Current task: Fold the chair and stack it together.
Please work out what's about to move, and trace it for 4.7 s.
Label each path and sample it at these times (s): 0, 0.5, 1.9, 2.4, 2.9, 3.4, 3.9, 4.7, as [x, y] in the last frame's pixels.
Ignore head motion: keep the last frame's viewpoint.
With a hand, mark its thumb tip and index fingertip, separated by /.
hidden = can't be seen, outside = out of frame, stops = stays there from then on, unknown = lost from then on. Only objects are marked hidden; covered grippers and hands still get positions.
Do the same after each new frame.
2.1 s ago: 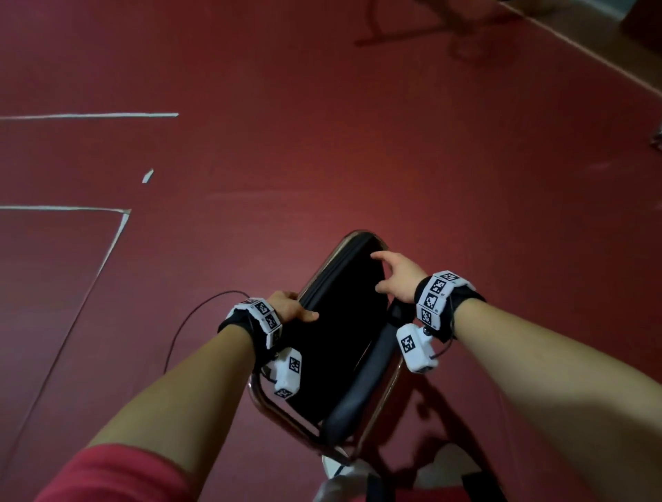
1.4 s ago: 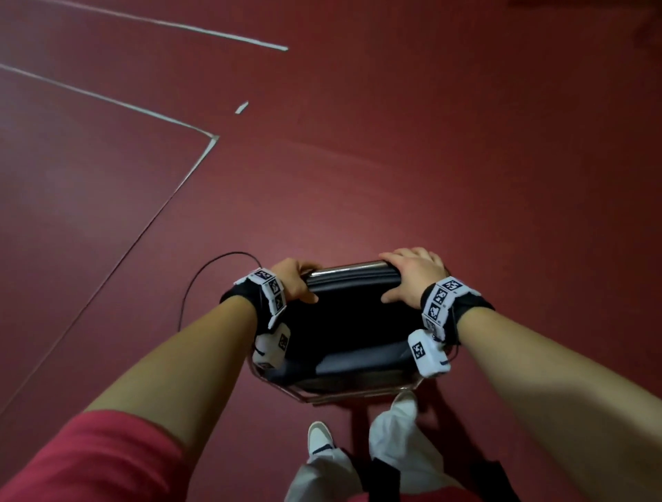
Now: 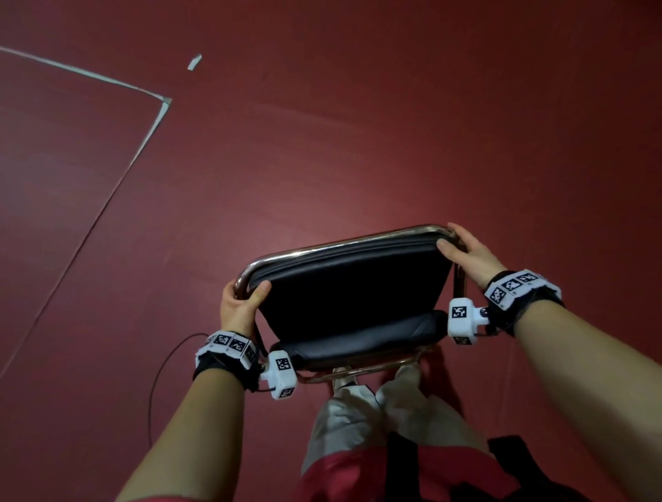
black folding chair with chrome frame: [354, 305] [391, 285] outside outside outside outside outside outside
left hand: [265, 283]/[246, 278] [311, 249]/[287, 248] outside outside outside outside outside outside
right hand: [435, 242]/[445, 224] [476, 236]/[486, 223] outside outside outside outside outside outside

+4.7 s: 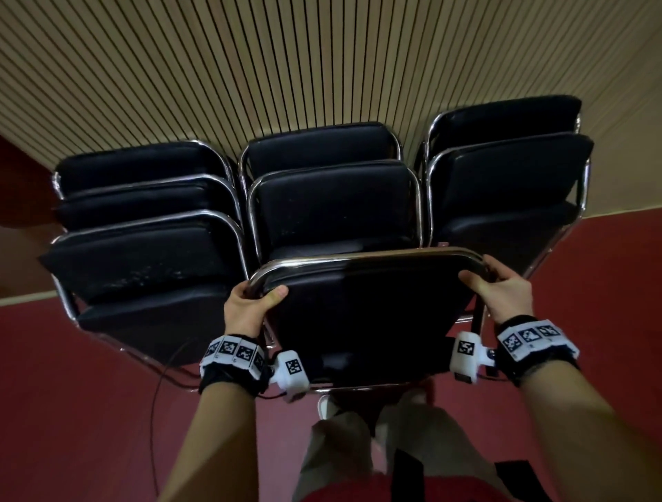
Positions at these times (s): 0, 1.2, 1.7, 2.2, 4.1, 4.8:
black folding chair with chrome frame: [370, 323] [340, 270] [343, 271] [357, 268] [349, 270] [346, 284]
left hand: [285, 286]/[260, 279] [267, 241]/[255, 246] [274, 238]/[263, 247] [291, 240]/[281, 247] [302, 284]/[307, 287] [358, 239]/[360, 245]
right hand: [459, 271]/[481, 257] [398, 219]/[417, 213] [406, 226]/[420, 220] [419, 218]/[438, 213] [401, 276]/[398, 280] [465, 261]/[459, 264]

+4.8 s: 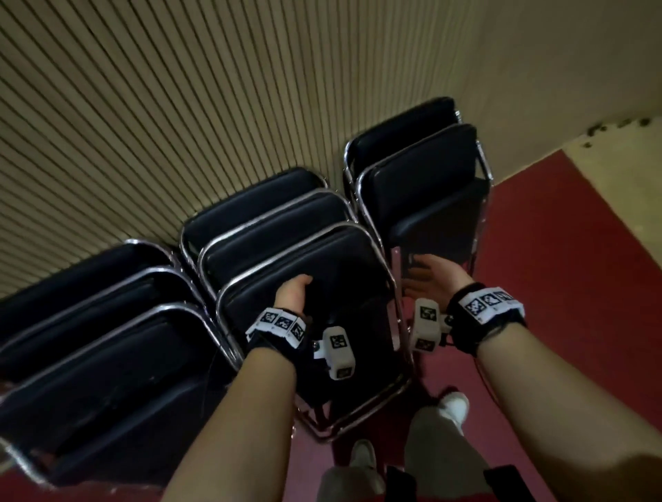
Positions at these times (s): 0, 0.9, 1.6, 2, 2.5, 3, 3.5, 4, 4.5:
left hand: [316, 275]/[320, 279] outside outside unknown

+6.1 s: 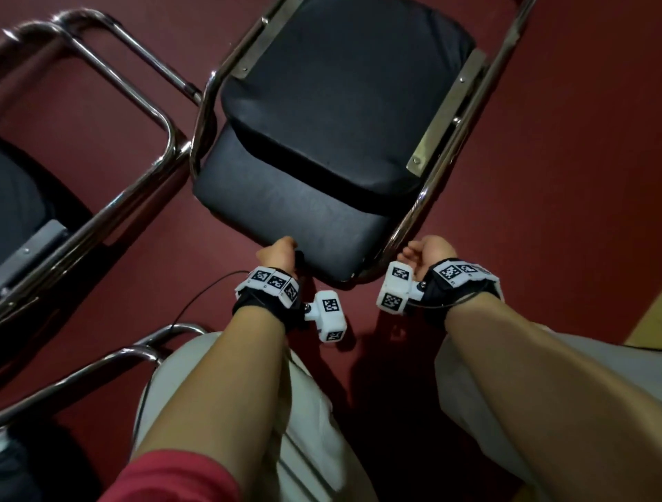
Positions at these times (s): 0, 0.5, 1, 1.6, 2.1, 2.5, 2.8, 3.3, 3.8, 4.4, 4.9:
black folding chair with chrome frame: [352, 93] [352, 93] [355, 95] [343, 80] [342, 80] [339, 75] [333, 66] [332, 61] [346, 63] outside outside
left hand: [297, 246]/[293, 245] [273, 260]/[274, 261] [258, 268]/[263, 271] [294, 250]/[313, 250] [297, 254]/[309, 238] [284, 242]/[301, 228] [280, 222]/[292, 206] [279, 225]/[278, 210] [306, 213]/[322, 199] outside unknown

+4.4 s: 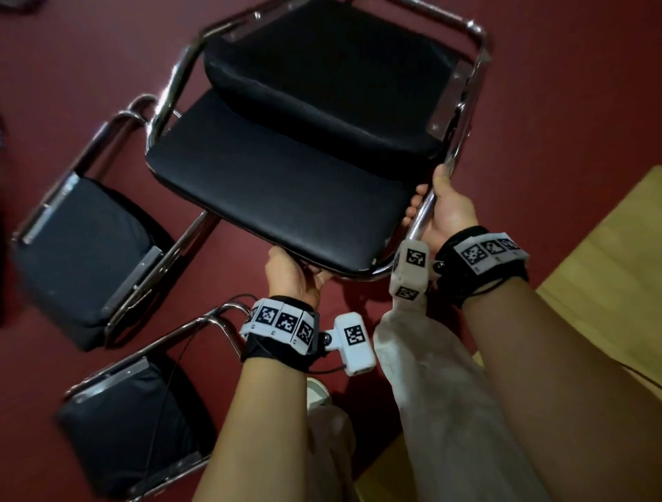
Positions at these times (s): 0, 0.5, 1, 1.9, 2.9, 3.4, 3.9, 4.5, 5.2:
black folding chair with chrome frame: [326, 119] outside outside hidden outside outside outside outside hidden
left hand: [290, 244]/[310, 232] outside unknown
right hand: [441, 163]/[423, 189] outside outside unknown

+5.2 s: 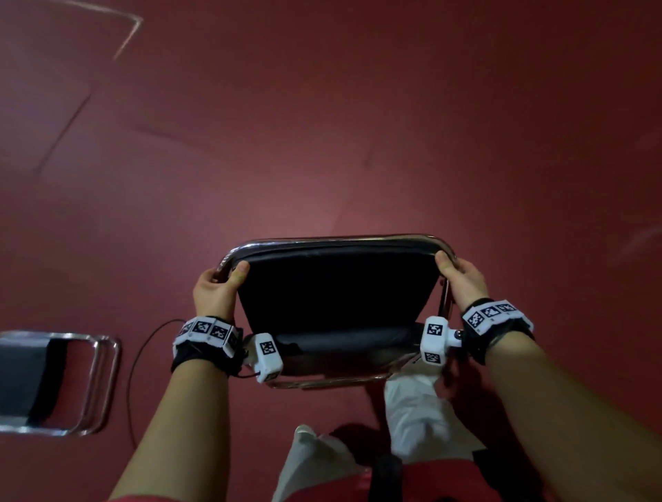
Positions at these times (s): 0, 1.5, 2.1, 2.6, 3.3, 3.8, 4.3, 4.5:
black folding chair with chrome frame: [339, 313] outside outside outside outside outside outside outside
left hand: [249, 259]/[236, 264] outside outside outside outside outside outside outside
right hand: [445, 251]/[447, 257] outside unknown

